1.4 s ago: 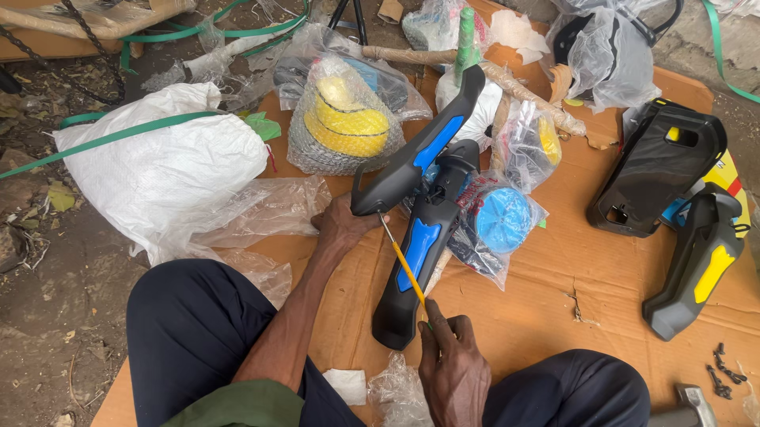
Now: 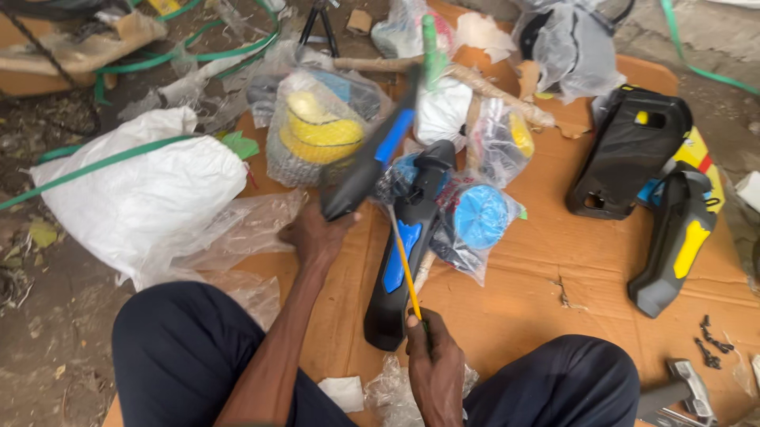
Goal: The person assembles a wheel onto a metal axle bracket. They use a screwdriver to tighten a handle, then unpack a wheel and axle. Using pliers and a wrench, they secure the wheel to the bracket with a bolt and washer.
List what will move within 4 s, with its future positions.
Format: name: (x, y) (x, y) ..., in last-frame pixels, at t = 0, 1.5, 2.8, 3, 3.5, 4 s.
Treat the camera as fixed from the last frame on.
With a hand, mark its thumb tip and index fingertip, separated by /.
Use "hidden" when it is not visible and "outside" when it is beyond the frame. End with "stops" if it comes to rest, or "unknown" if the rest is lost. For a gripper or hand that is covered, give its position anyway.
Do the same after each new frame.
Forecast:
black and blue plastic mudguard with stay: (378, 148) (713, 224) (645, 221) stops
black and blue plastic mudguard: (406, 247) (410, 214) (394, 221) (394, 229) (407, 241) (427, 243)
yellow screwdriver with green handle: (408, 282) (322, 298) stops
left hand: (360, 217)/(338, 197) (442, 256)/(396, 220) (365, 220)/(362, 214) (370, 230)/(370, 230) (391, 239)/(387, 235) (389, 256)/(386, 270)
right hand: (412, 320)/(413, 316) (627, 267)/(675, 255) (436, 199)/(445, 173) (404, 240)/(410, 216) (422, 247)/(429, 234) (418, 242)/(423, 237)

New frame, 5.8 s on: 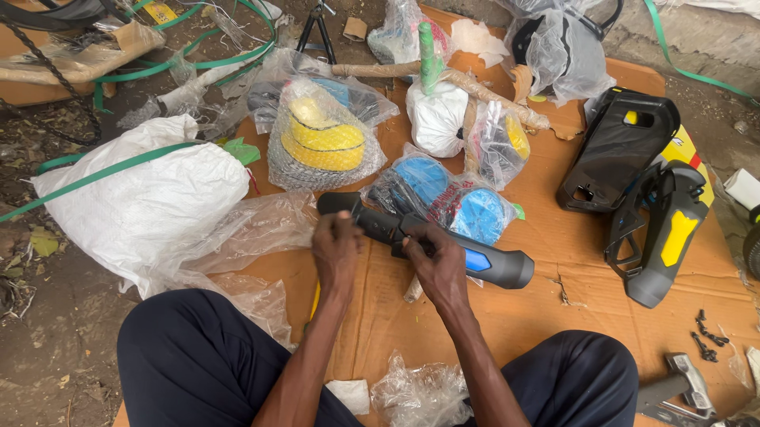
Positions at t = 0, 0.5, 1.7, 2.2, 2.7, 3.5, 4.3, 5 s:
black and blue plastic mudguard: (423, 240) (418, 237) (418, 241) (425, 245) (352, 164) (293, 149) (302, 156) (300, 156)
yellow screwdriver with green handle: (315, 301) (315, 301) (315, 301) (315, 301) (348, 295) (402, 284) (383, 255) (371, 248)
left hand: (348, 212)/(357, 223) (393, 227)/(396, 241) (416, 263)/(410, 240) (414, 251)/(404, 245) (375, 192)/(367, 168) (336, 156)/(334, 144) (360, 181)/(351, 167) (354, 183)/(336, 157)
right hand: (407, 244)/(409, 236) (415, 240)/(419, 231) (434, 255)/(431, 266) (716, 314)/(713, 314) (533, 302)/(527, 296) (429, 329)/(422, 307) (393, 317)/(402, 279) (382, 311)/(387, 271)

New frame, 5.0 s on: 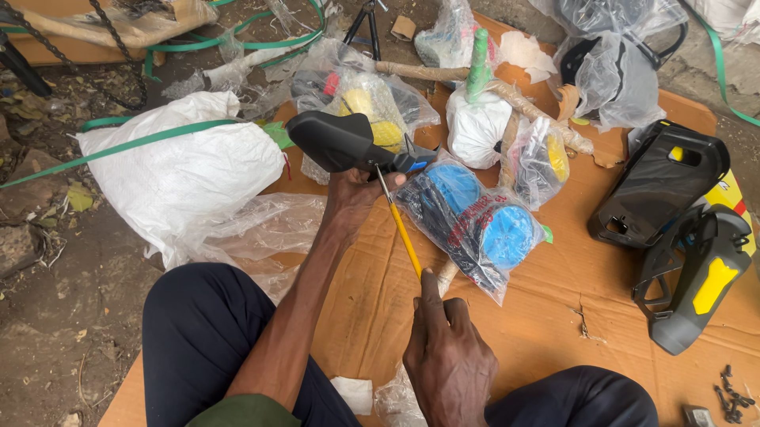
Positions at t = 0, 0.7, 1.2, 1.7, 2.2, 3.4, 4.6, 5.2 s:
black and blue plastic mudguard: (354, 147) (347, 143) (343, 146) (348, 148) (347, 154) outside (714, 274) (714, 274)
yellow screwdriver with green handle: (408, 247) (410, 255) (404, 246) (408, 247) (402, 250) (383, 316) stops
clear plastic bag with red print for yellow wheels: (537, 163) (537, 163) (537, 163) (537, 163) (537, 163) (537, 163) (593, 144) (419, 234)
left hand: (403, 180)/(387, 152) (396, 171)/(380, 142) (388, 162)/(380, 145) (393, 165)/(383, 146) (387, 170)/(380, 155) (401, 197)/(396, 193) (359, 205)/(347, 184) (400, 179)/(404, 190)
right hand: (418, 309)/(429, 271) (421, 305)/(431, 273) (418, 308)/(424, 276) (423, 297)/(432, 274) (421, 285)/(420, 291) (713, 302)/(758, 315) (673, 140)/(669, 139) (527, 180)/(543, 168)

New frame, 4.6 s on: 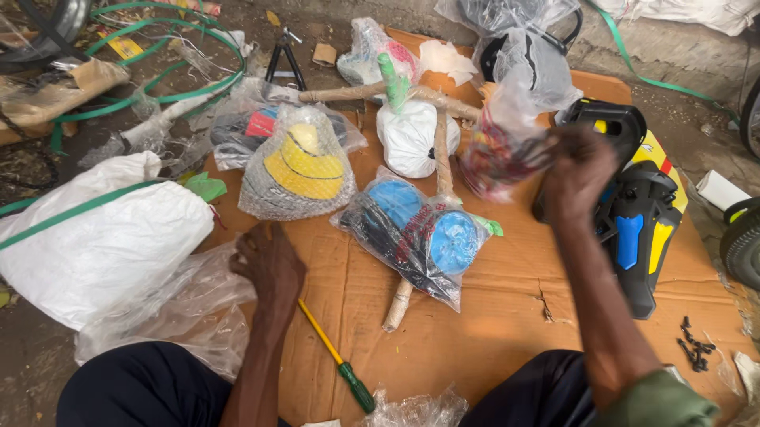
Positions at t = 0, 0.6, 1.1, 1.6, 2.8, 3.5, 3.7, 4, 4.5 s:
clear plastic bag with red print for yellow wheels: (501, 148) (361, 265) (333, 265) (354, 253) (355, 265) (358, 280) (364, 269) (365, 266) (338, 255)
bag of blue training wheels: (416, 235) (416, 235) (428, 219) (440, 195) (436, 204) stops
left hand: (293, 249)/(277, 230) (316, 221)/(330, 227) (309, 251)/(295, 260) (340, 257)/(321, 262) (309, 228)/(301, 241) (305, 278)/(280, 290) (316, 298)/(301, 306) (301, 269)/(301, 278) (273, 237)/(275, 238)
right hand: (555, 137)/(551, 138) (439, 197)/(452, 183) (403, 270)/(402, 240) (440, 247)/(442, 234) (345, 340)/(358, 342) (358, 306)/(361, 290) (304, 322)/(316, 303) (313, 314)/(315, 304) (379, 377)/(380, 367)

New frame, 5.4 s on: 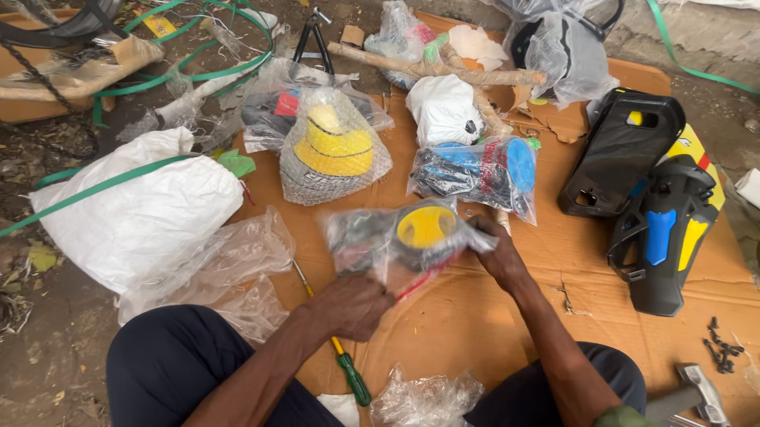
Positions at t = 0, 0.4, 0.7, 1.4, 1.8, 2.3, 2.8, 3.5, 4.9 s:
clear plastic bag with red print for yellow wheels: (404, 243) (405, 257) (413, 251) (474, 169) (288, 294) hidden hidden hidden hidden
yellow training wheel: hidden hidden hidden (441, 253) (441, 253) (441, 253) (445, 250) (472, 230) (472, 230)
yellow training wheel: hidden hidden hidden (399, 298) (399, 298) (399, 298) (402, 297) (477, 291) (477, 291)
black metal axle bracket: hidden hidden hidden (402, 242) (402, 242) (402, 242) (410, 216) (357, 179) (352, 189)
small silver metal clips: hidden hidden hidden hidden (382, 233) (382, 233) (382, 233) (368, 235) (396, 218)
left hand: (386, 313)/(379, 304) (337, 225)/(318, 222) (339, 219)/(341, 218) (359, 187)/(360, 185) (297, 169)/(314, 175) (363, 219)/(354, 212) (368, 241)/(360, 233) (327, 208)/(317, 189) (379, 222)/(375, 208)
right hand: (463, 234)/(461, 230) (476, 229)/(473, 238) (484, 221)/(483, 218) (573, 155)/(572, 141) (330, 310)/(315, 263) (289, 362)/(264, 343) (422, 289)/(431, 270) (371, 239)/(384, 224) (399, 219)/(391, 211)

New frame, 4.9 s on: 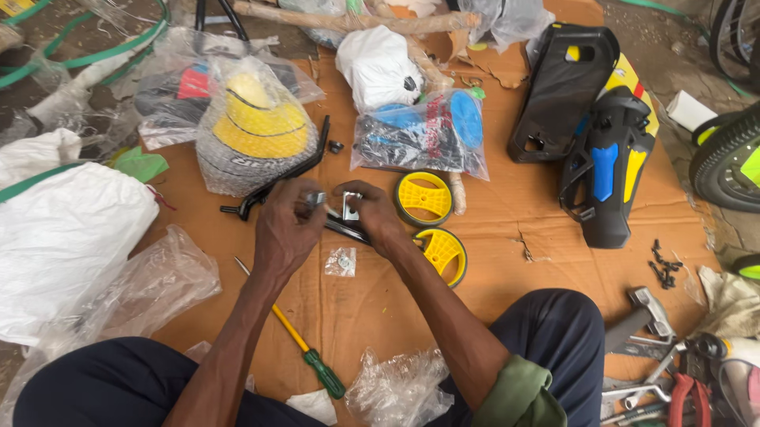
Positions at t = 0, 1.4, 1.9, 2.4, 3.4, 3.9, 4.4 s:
yellow screwdriver with green handle: (293, 332) (293, 332) (293, 332) (293, 332) (293, 332) (293, 332) (340, 275)
small silver metal clips: (338, 204) (431, 231) (560, 255) (552, 259) stops
small clear packet of washers: (341, 262) (341, 262) (350, 264) (346, 254) (328, 232) (331, 231) (230, 183)
left hand: (322, 210)/(315, 195) (316, 194)/(309, 187) (353, 268)/(346, 249) (351, 256)/(341, 243) (323, 225)/(321, 221) (326, 224)/(323, 221) (232, 177)/(233, 176)
right hand: (347, 202)/(338, 194) (432, 198)/(418, 200) (552, 256)/(555, 244) (598, 272)/(602, 260) (331, 237)/(335, 236) (344, 235)/(354, 208) (334, 278)/(331, 271)

